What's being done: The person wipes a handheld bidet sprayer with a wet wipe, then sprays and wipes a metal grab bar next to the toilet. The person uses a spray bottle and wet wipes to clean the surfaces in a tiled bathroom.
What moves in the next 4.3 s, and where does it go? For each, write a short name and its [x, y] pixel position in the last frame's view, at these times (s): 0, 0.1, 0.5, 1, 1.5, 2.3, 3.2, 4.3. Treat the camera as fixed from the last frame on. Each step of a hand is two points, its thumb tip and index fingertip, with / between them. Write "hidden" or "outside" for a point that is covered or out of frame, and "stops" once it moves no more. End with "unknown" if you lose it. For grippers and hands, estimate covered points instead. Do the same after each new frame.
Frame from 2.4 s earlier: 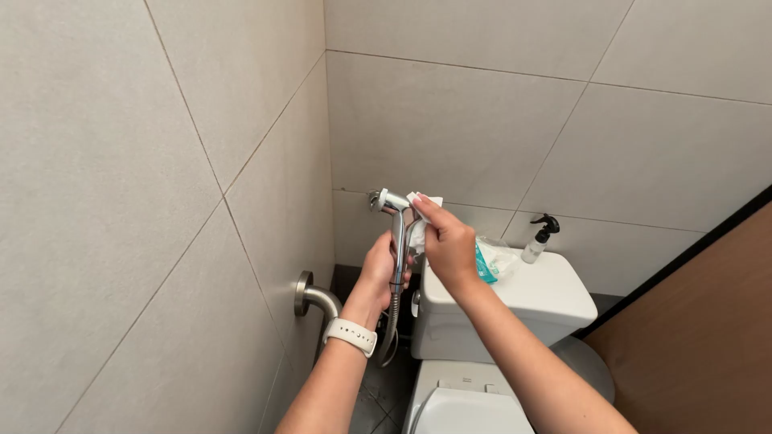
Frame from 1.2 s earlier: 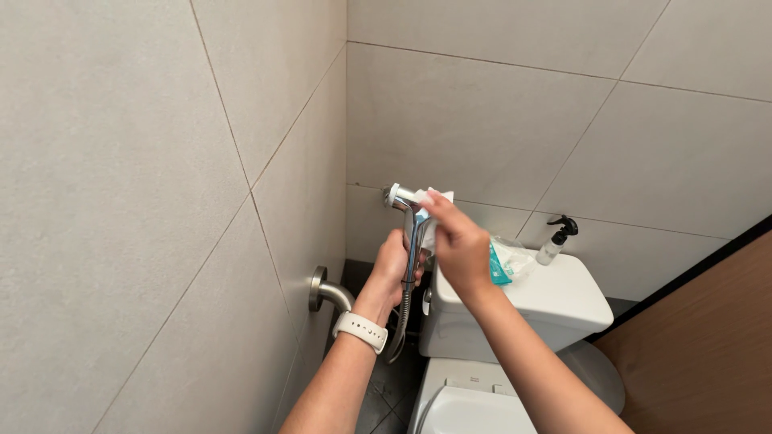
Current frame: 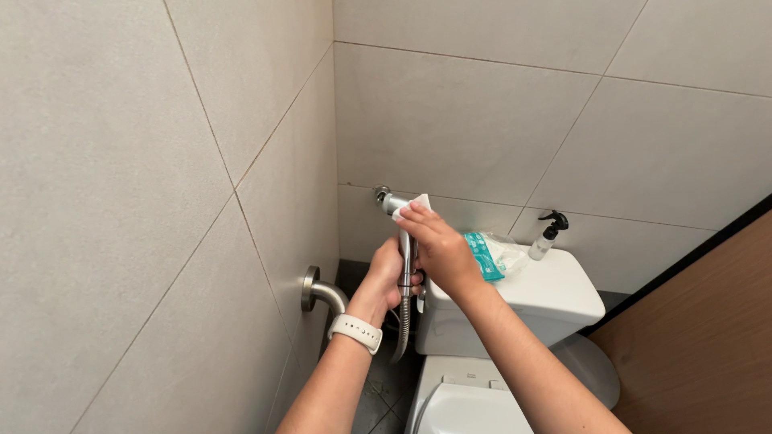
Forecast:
chrome handheld bidet sprayer: [405, 234] [403, 235] [405, 240] [403, 238] [404, 238] [404, 241] [413, 239] [421, 224]
white wet wipe: [413, 207] [407, 214] [415, 218] [426, 213] [429, 214] [424, 220] [429, 221] [446, 218]
left hand: [402, 236]/[418, 252] [403, 236]/[419, 253] [401, 239]/[420, 253] [400, 240]/[418, 254] [398, 238]/[415, 254] [406, 233]/[419, 247] [414, 224]/[435, 235] [411, 226]/[431, 245]
right hand: [418, 229]/[397, 223] [409, 236]/[390, 232] [420, 249]/[393, 230] [420, 251]/[401, 214] [423, 249]/[403, 214] [420, 258]/[398, 226] [427, 264]/[405, 232] [446, 214]/[428, 194]

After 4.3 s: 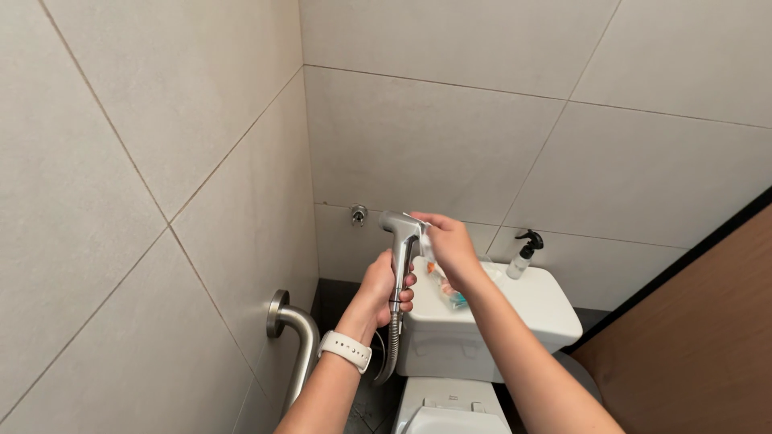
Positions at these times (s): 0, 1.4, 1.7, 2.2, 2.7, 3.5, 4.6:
chrome handheld bidet sprayer: [402, 246] [385, 245] [386, 245] [381, 247] [383, 251] [388, 243] [396, 248]
white wet wipe: [426, 240] [397, 260] [399, 259] [399, 269] [397, 289] [390, 250] [400, 252]
left hand: [391, 249]/[411, 267] [374, 251]/[395, 267] [375, 251]/[402, 269] [376, 247]/[396, 262] [373, 240]/[394, 258] [381, 236]/[397, 249] [387, 236]/[414, 256]
right hand: [426, 236]/[407, 216] [396, 246]/[419, 233] [398, 239]/[424, 230] [392, 257]/[418, 242] [392, 277]/[413, 264] [398, 258]/[384, 252] [408, 251]/[395, 250]

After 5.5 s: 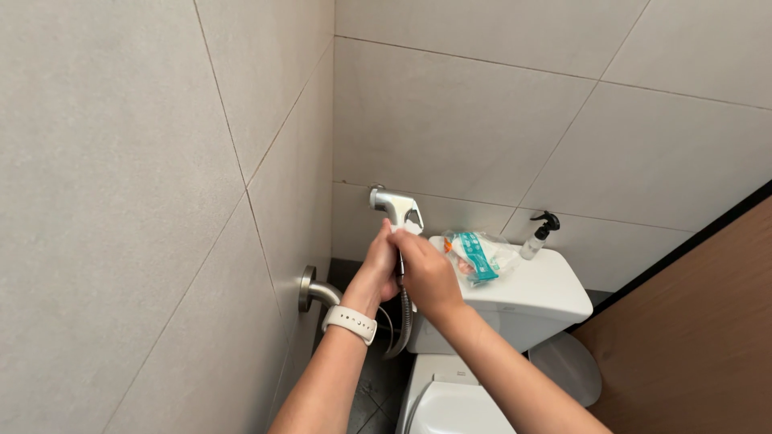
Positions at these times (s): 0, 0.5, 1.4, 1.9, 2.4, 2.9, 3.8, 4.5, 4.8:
chrome handheld bidet sprayer: [399, 221] [401, 222] [412, 223] [411, 219] [413, 222] [417, 230] [422, 239] [432, 245] [424, 245]
white wet wipe: [409, 228] [399, 221] [413, 231] [427, 238] [419, 228] [425, 216] [428, 213] [454, 222] [439, 231]
left hand: [389, 217]/[414, 232] [401, 217]/[424, 235] [409, 218]/[428, 237] [404, 217]/[419, 233] [407, 212]/[426, 233] [411, 214]/[430, 236] [418, 230]/[437, 254] [421, 236]/[437, 271] [421, 239]/[440, 268]
right hand: [404, 243]/[388, 237] [409, 228]/[393, 220] [424, 240]/[407, 233] [423, 254]/[404, 248] [427, 236]/[410, 234] [430, 224]/[415, 223] [430, 226]/[415, 225] [456, 220]/[456, 196] [440, 227]/[449, 207]

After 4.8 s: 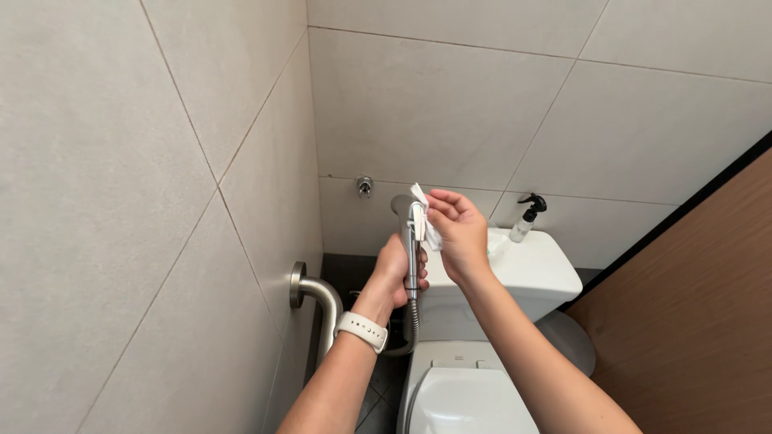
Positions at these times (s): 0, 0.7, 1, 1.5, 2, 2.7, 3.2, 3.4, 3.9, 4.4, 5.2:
chrome handheld bidet sprayer: [410, 233] [404, 235] [406, 234] [406, 230] [400, 214] [404, 224] [413, 227] [415, 230] [416, 234] [415, 237] [409, 250]
white wet wipe: [425, 217] [418, 212] [419, 217] [418, 222] [411, 225] [418, 221] [424, 184] [424, 185] [417, 196] [416, 197] [414, 210]
left hand: [407, 227]/[428, 255] [403, 239]/[420, 250] [404, 238]/[420, 248] [402, 237]/[414, 243] [397, 226]/[412, 231] [402, 230]/[416, 240] [410, 235]/[426, 249] [409, 236]/[424, 250] [408, 245]/[420, 258] [404, 243]/[417, 257] [396, 241]/[410, 255]
right hand: [425, 213]/[434, 193] [424, 215]/[417, 208] [420, 233]/[407, 232] [417, 239]/[408, 238] [417, 239]/[405, 244] [423, 221]/[434, 213] [436, 189]/[428, 188] [431, 195]/[422, 195] [435, 198]/[421, 196] [432, 202]/[417, 199] [418, 231]/[403, 239]

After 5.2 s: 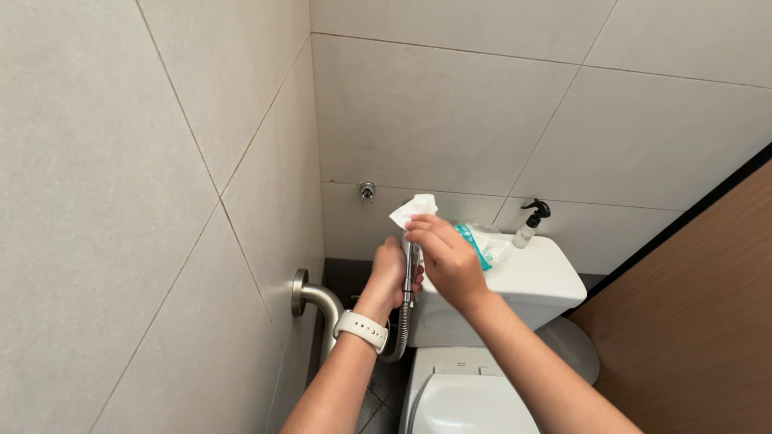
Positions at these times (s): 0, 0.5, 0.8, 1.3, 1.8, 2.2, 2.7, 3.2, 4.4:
chrome handheld bidet sprayer: [410, 250] [417, 238] [422, 241] [418, 241] [415, 240] [412, 240] [416, 237] [411, 232] [370, 189]
white wet wipe: [414, 210] [425, 196] [426, 202] [419, 205] [419, 200] [417, 200] [419, 201] [421, 207] [401, 296]
left hand: [397, 241]/[411, 254] [404, 247]/[416, 260] [412, 250]/[422, 263] [407, 249]/[418, 262] [403, 248]/[416, 261] [398, 244]/[414, 258] [401, 245]/[416, 259] [395, 230]/[417, 252] [351, 185]/[392, 213]
right hand: [418, 231]/[404, 238] [440, 207]/[421, 210] [443, 209]/[427, 203] [436, 207]/[420, 202] [435, 210]/[417, 205] [436, 214]/[419, 207] [437, 214]/[422, 204] [427, 223]/[423, 205] [405, 284]/[407, 272]

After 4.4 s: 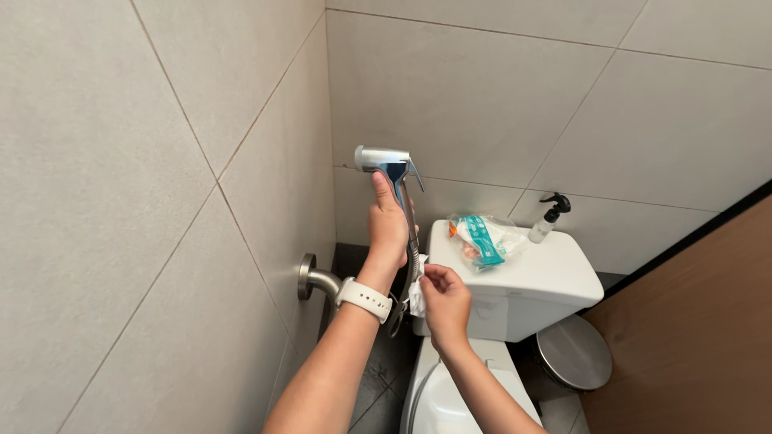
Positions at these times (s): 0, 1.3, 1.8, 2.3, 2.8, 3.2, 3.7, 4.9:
chrome handheld bidet sprayer: [393, 180] [385, 164] [378, 167] [382, 171] [374, 166] [372, 176] [379, 182] [371, 178]
white wet wipe: [417, 289] [407, 262] [397, 287] [393, 283] [402, 275] [427, 260] [434, 256] [408, 279]
left hand: [374, 174]/[413, 205] [364, 159]/[403, 193] [358, 161]/[399, 193] [360, 162]/[401, 195] [351, 158]/[394, 189] [349, 167]/[392, 199] [357, 173]/[399, 205] [347, 170]/[392, 198]
right hand: [422, 277]/[424, 266] [405, 256]/[406, 240] [397, 289]/[399, 246] [393, 267]/[401, 252] [391, 279]/[415, 249] [436, 261]/[447, 247] [439, 254]/[445, 243] [410, 274]/[430, 258]

